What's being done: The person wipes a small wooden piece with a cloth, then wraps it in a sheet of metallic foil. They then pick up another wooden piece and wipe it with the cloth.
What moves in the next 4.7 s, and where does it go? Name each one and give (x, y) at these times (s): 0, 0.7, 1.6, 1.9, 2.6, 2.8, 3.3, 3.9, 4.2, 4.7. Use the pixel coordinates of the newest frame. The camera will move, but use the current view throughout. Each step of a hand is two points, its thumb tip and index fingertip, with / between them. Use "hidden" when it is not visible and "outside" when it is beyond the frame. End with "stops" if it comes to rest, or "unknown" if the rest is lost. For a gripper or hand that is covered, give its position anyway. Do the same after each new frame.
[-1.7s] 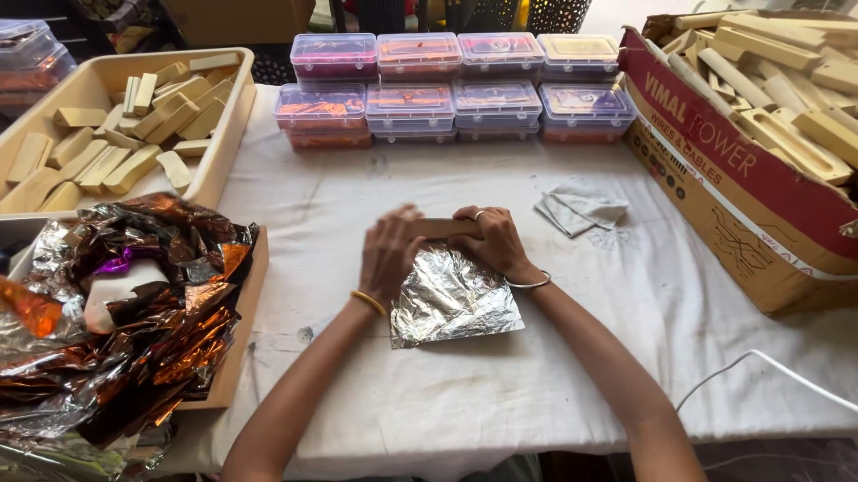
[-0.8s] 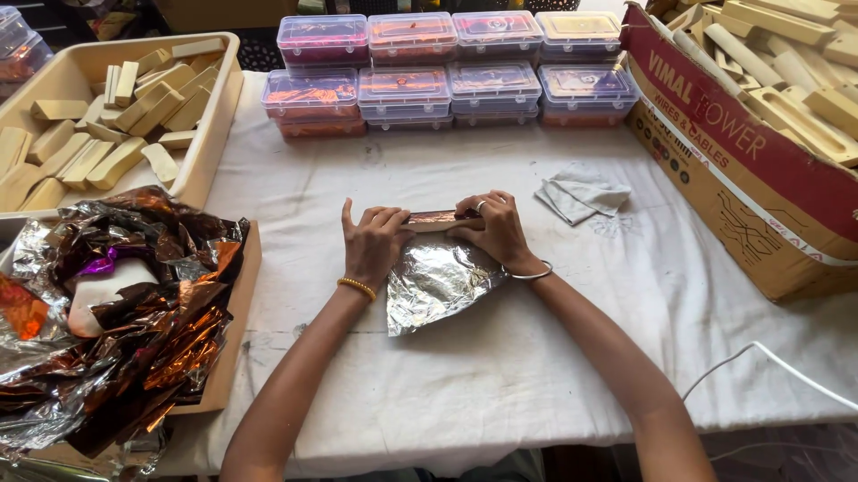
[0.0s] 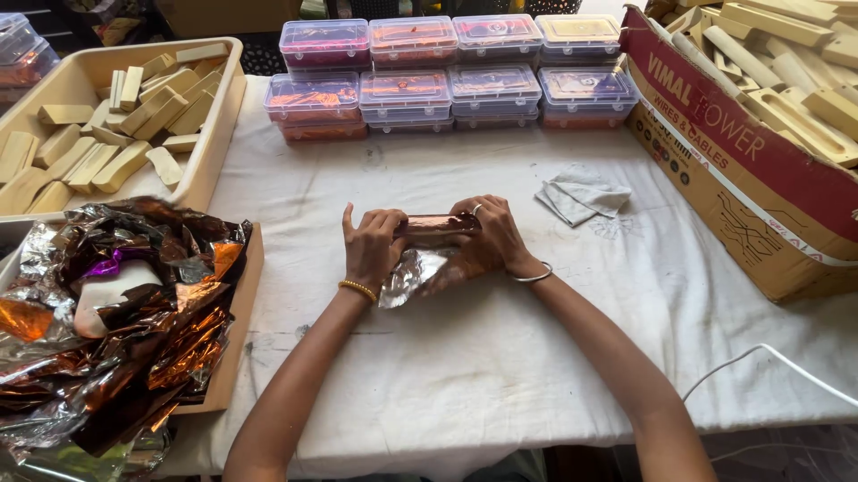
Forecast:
left hand: (412, 237)/(404, 219) (417, 229)/(403, 220) (411, 243)/(409, 221) (413, 241)/(406, 223) (412, 245)/(405, 223) (418, 242)/(408, 217) (418, 246)/(412, 219) (424, 243)/(411, 214) stops
right hand: (449, 235)/(456, 214) (445, 233)/(456, 216) (444, 240)/(453, 221) (443, 241)/(450, 222) (440, 240)/(451, 223) (441, 245)/(449, 225) (440, 242)/(452, 217) (441, 243)/(452, 216) (441, 244)/(454, 218) (437, 251)/(449, 216)

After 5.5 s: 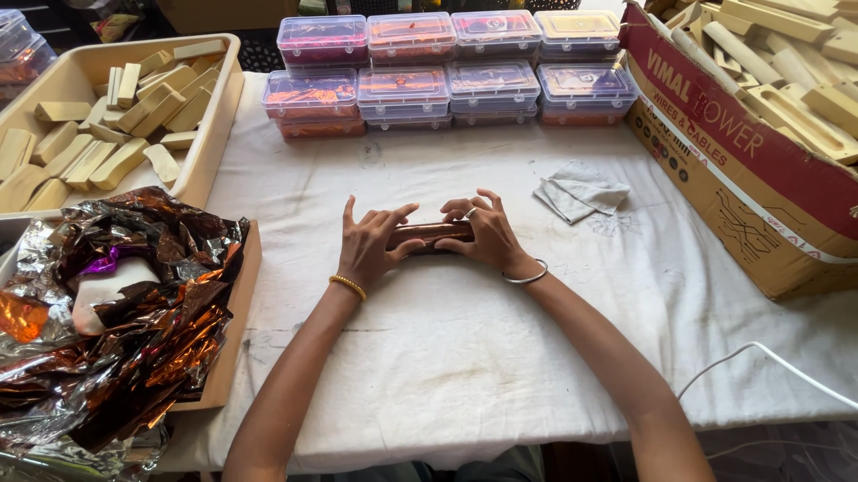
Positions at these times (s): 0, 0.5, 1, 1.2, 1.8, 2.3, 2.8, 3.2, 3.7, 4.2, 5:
copper and silver foil sheet: (432, 237) (434, 235) (435, 234) (436, 230) (525, 164) (528, 164) (526, 164) stops
left hand: (422, 244)/(418, 205) (421, 250)/(420, 207) (422, 245)/(419, 208) (423, 239)/(402, 194) (428, 248)/(409, 204) (427, 248)/(409, 216) (426, 248)/(407, 219) (425, 253)/(410, 224) (419, 244)/(401, 223) (404, 249)/(385, 229) (421, 240)/(403, 217)
right hand: (437, 245)/(446, 209) (437, 246)/(447, 210) (451, 242)/(447, 214) (452, 234)/(458, 207) (529, 187)/(543, 175) (541, 192)/(544, 172) (534, 188)/(543, 166) (583, 137)/(604, 111) outside outside outside

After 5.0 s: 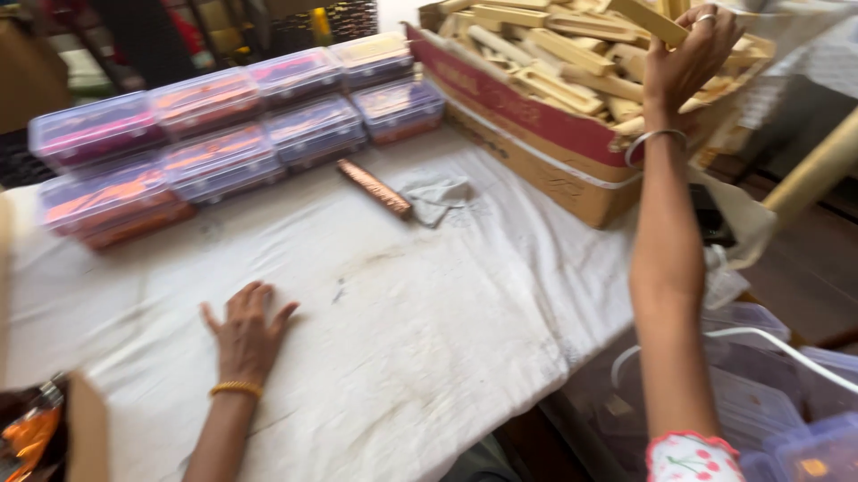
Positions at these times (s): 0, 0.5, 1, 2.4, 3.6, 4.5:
small grey cloth: (437, 197) (437, 197) (437, 197) (261, 301) (279, 291) (264, 308)
grooved wooden piece: hidden (272, 277) (289, 299) (254, 313) (264, 300) (270, 284)
grooved wooden piece: (650, 20) (291, 286) (301, 242) (290, 251) stops
left hand: (295, 306)/(268, 290) (289, 319)/(223, 269) (280, 318)/(244, 288) (262, 326)/(243, 304) (259, 322)/(240, 301) (262, 319)/(242, 293)
right hand: (669, 26)/(685, 27) (315, 261)/(316, 250) (318, 243)/(334, 211) (271, 304)/(258, 277) (292, 299)/(278, 280) (292, 279)/(274, 280)

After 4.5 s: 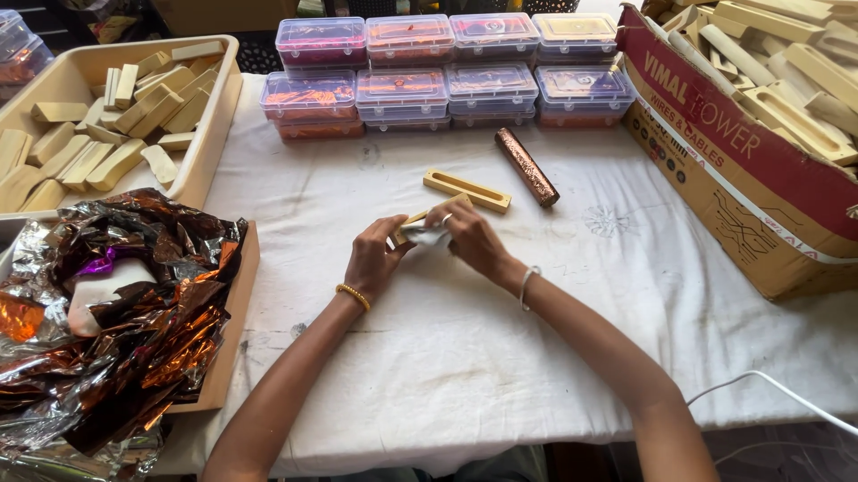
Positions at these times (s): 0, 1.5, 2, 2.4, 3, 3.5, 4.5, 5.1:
small grey cloth: (426, 233) (423, 245) (436, 221) (427, 226) (450, 204) (464, 193) (421, 226) (426, 222)
grooved wooden piece: (432, 216) (447, 212) (416, 222) (408, 226) (426, 213) (433, 214) (469, 209) (461, 206)
left hand: (415, 243)/(408, 215) (409, 248)/(414, 216) (414, 242)/(407, 213) (412, 240)/(407, 211) (409, 235)/(406, 208) (409, 235)/(398, 198) (424, 248)/(410, 199) (424, 246)/(415, 207)
right hand: (449, 218)/(435, 213) (439, 245)/(418, 230) (435, 233)/(427, 214) (435, 240)/(418, 220) (465, 218)/(459, 193) (467, 207)/(465, 182) (437, 234)/(415, 216) (451, 218)/(439, 208)

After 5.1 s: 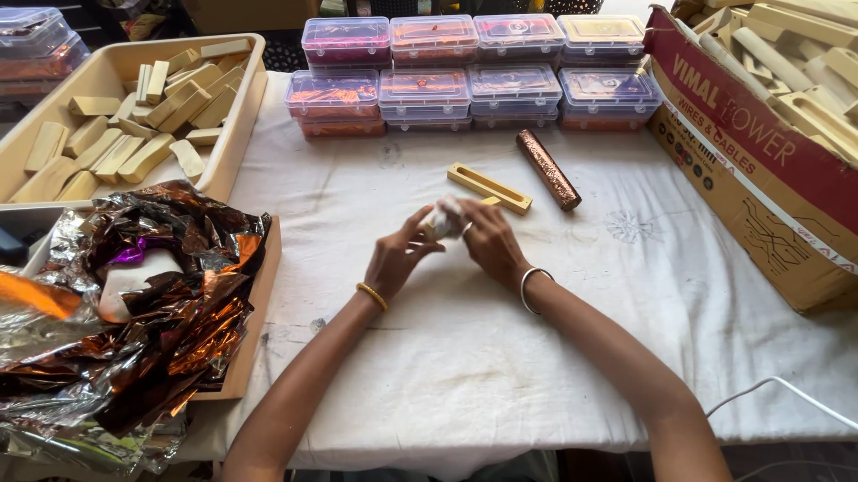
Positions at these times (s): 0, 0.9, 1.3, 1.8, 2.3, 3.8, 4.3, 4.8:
small grey cloth: (442, 221) (460, 209) (442, 221) (462, 220) (468, 216) (440, 228) (429, 236) (443, 227)
grooved wooden piece: (477, 206) (437, 216) (473, 207) (433, 226) (432, 224) (424, 232) (472, 212) (419, 224)
left hand: (439, 246)/(432, 206) (424, 231)/(408, 206) (430, 242)/(423, 220) (415, 234)/(411, 220) (419, 238)/(416, 219) (421, 250)/(418, 212) (425, 252)/(426, 215) (416, 237)/(412, 213)
right hand: (467, 218)/(456, 207) (470, 217)/(465, 214) (454, 233)/(436, 216) (463, 222)/(466, 204) (460, 222)/(474, 197) (460, 228)/(437, 209) (450, 238)/(422, 225) (460, 222)/(447, 201)

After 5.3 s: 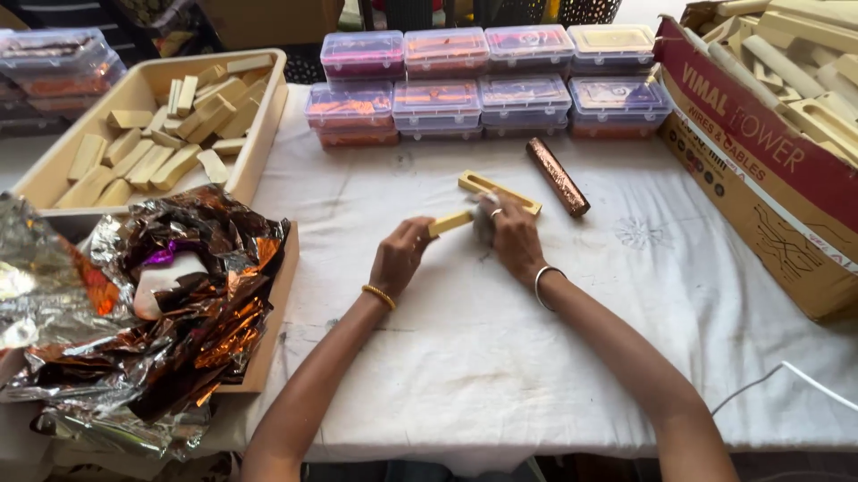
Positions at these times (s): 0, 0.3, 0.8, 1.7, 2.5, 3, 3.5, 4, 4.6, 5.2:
small grey cloth: (484, 218) (483, 225) (481, 219) (437, 238) (470, 236) (441, 253) (476, 235) (475, 238) (462, 242) (466, 242)
grooved wooden piece: (454, 221) (455, 229) (443, 231) (480, 226) (439, 236) (482, 225) (447, 239) stops
left hand: (434, 235)/(431, 220) (430, 237)/(434, 226) (435, 254)/(434, 224) (431, 239)/(445, 237) (433, 230)/(442, 220) (427, 260)/(421, 201) (446, 256)/(427, 202) (449, 258)/(436, 218) (447, 257)/(443, 219) (445, 255)/(446, 223)
right hand: (498, 212)/(493, 197) (470, 228)/(468, 215) (481, 215)/(484, 206) (445, 248)/(434, 225) (475, 235)/(457, 220) (453, 257)/(435, 234) (481, 225)/(471, 215) (484, 231)/(478, 217) (477, 236)/(471, 227) (475, 236)/(472, 228)

